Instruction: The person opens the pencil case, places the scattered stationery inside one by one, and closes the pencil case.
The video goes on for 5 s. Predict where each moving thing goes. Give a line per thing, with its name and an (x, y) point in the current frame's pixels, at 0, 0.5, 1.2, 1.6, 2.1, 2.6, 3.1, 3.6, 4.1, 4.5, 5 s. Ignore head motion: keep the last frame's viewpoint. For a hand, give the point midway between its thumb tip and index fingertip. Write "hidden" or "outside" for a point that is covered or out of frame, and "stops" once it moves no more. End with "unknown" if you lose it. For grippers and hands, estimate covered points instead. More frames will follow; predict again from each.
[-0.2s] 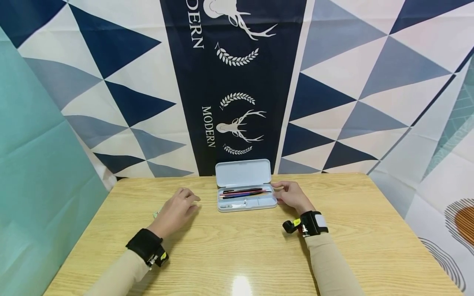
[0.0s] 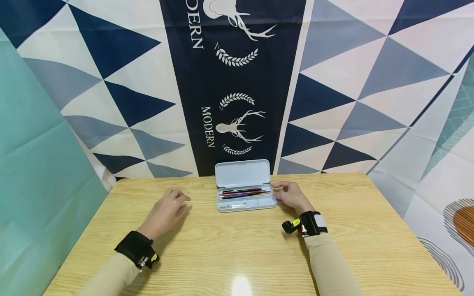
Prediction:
small green and white eraser: (159, 213) (160, 213) (160, 212) (160, 212) (161, 213) (161, 212) (163, 210) (173, 206) (185, 204) (196, 200) (209, 198)
left hand: (196, 204) (176, 210) (170, 210) (169, 213) (169, 214) (169, 213) (170, 210) (181, 207) (194, 205) (204, 202) (217, 199)

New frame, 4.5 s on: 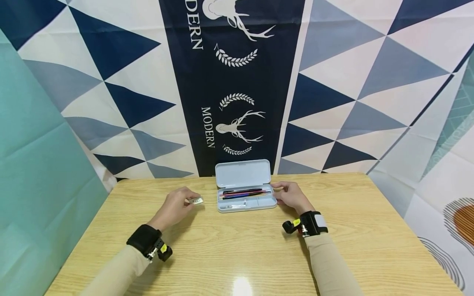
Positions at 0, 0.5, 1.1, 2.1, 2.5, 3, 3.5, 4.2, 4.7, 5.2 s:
small green and white eraser: (196, 201) (209, 198) (229, 197) (260, 195) (263, 196) (265, 197) stops
left hand: (204, 202) (217, 199) (238, 198) (268, 194) (272, 196) (273, 197) (273, 201) (271, 202) (272, 195) (262, 190)

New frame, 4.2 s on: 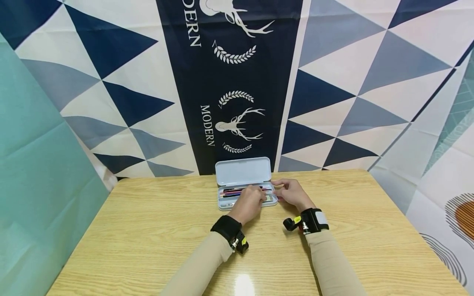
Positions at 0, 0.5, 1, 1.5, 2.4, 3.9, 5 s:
left hand: (272, 199) (273, 193) (262, 188) (238, 190) (230, 189) stops
right hand: (281, 188) (280, 188) (280, 188) (281, 187) (281, 187) (281, 188) (268, 160)

